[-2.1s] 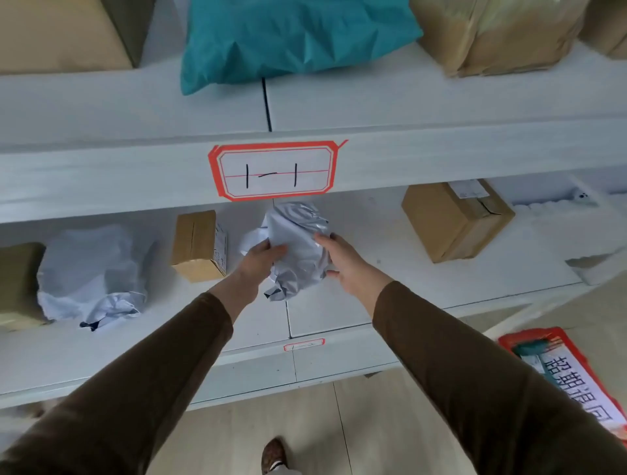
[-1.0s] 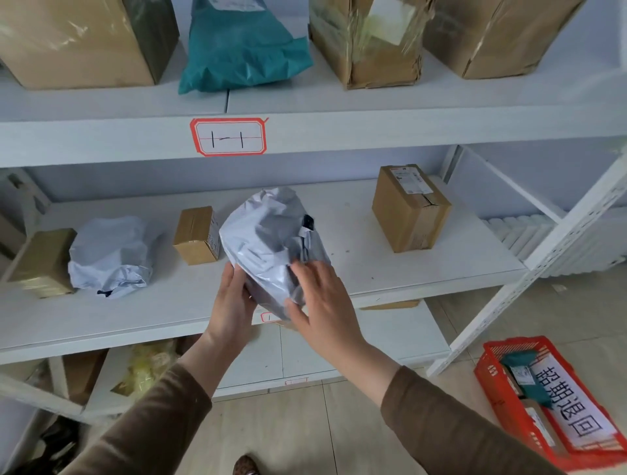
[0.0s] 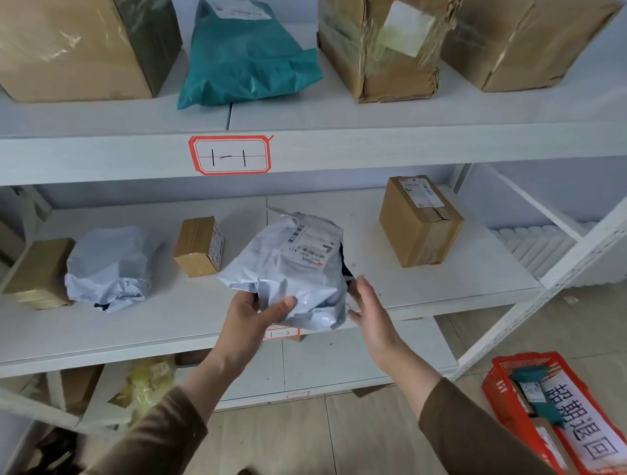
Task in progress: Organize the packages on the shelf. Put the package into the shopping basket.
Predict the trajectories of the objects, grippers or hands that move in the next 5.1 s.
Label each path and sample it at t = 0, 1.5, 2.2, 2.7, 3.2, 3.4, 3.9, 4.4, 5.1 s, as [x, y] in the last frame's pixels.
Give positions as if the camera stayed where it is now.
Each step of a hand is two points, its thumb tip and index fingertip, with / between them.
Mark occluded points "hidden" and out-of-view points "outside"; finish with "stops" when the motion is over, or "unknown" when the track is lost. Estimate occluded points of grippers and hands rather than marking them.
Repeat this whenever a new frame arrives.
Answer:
small crumpled gray mailer bag: [294, 269] [268, 232] [278, 235] stops
small brown cardboard box with white label: [199, 246] [199, 246] [204, 241] [197, 259] [200, 282] [173, 282] [162, 293] [209, 288] [371, 293]
left hand: [295, 299]/[285, 305] [249, 244]/[223, 230] [190, 242]/[190, 238] [154, 246]/[172, 250] [161, 318]/[163, 302] [99, 290]/[135, 290] [97, 301]/[139, 290] [127, 279]/[172, 286] [348, 299]/[348, 278]
right hand: [350, 273]/[332, 267] [279, 225]/[294, 206] [201, 245]/[201, 242] [205, 242]/[207, 252] [231, 303]/[219, 277] [203, 309]/[195, 283] [180, 310]/[170, 295] [184, 304]/[224, 280] [392, 316]/[395, 321]

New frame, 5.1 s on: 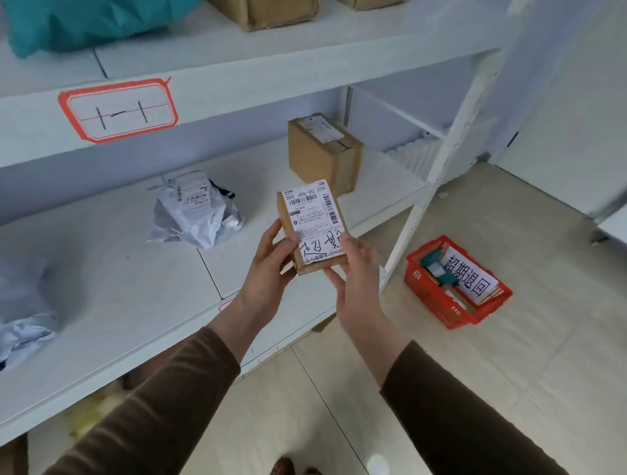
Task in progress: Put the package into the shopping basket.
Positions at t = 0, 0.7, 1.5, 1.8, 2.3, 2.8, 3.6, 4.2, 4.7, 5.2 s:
small brown cardboard box with white label: [313, 226] [555, 225] [609, 200] [591, 210] [519, 257] [478, 282] [471, 288] [473, 289] [484, 286] [484, 286]
left hand: [298, 235]/[289, 219] [528, 231]/[512, 229] [586, 209]/[567, 209] [574, 223]/[560, 219] [510, 267]/[504, 266] [475, 289]/[469, 289] [469, 299]/[454, 279] [467, 299]/[451, 283] [476, 291]/[457, 279] [511, 244]/[485, 231]
right hand: [340, 236]/[342, 240] [569, 241]/[562, 238] [623, 213]/[612, 214] [599, 220]/[591, 221] [525, 261]/[518, 264] [482, 285]/[476, 287] [473, 292]/[469, 294] [473, 291]/[470, 295] [481, 284]/[479, 289] [525, 222]/[514, 219]

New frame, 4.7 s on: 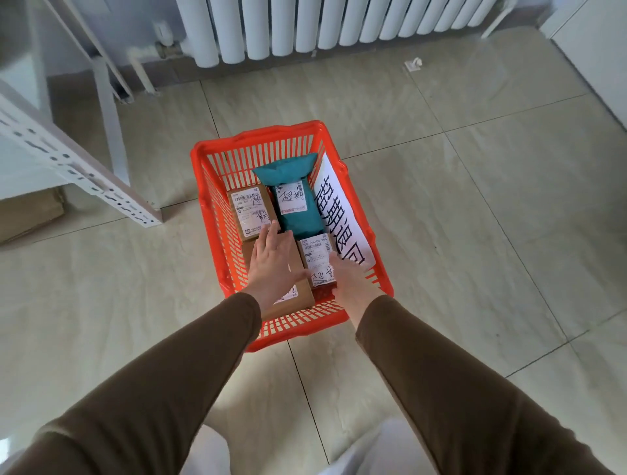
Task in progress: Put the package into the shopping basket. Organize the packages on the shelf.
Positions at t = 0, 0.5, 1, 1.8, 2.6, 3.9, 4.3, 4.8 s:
left hand: [310, 269]/[286, 227] outside unknown

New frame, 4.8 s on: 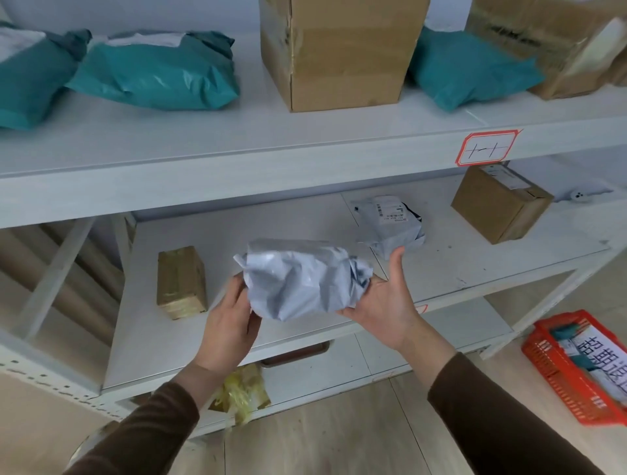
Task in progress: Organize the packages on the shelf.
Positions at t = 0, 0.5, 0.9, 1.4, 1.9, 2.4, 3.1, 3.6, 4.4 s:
larger gray mailer bag: [302, 279] [273, 276] [254, 248] [249, 231] [231, 215] stops
small yellow-taped cardboard box: [181, 282] [181, 282] [181, 282] [181, 282] [181, 282] [194, 271] [268, 259] [242, 271] [263, 272]
left hand: [259, 308]/[264, 281] [245, 278]/[266, 282] [261, 278]/[250, 268] [260, 275]/[248, 261] [170, 276]/[147, 262] [171, 263]/[179, 267] [272, 290]/[266, 264] [206, 268]/[233, 257] [246, 290]/[242, 260]
right hand: [393, 246]/[338, 257] [325, 294]/[323, 272] [298, 278]/[290, 254] [297, 271]/[289, 264] [197, 278]/[210, 257] [202, 257]/[208, 257] [298, 258]/[282, 258] [254, 312]/[253, 270] [283, 251]/[263, 259]

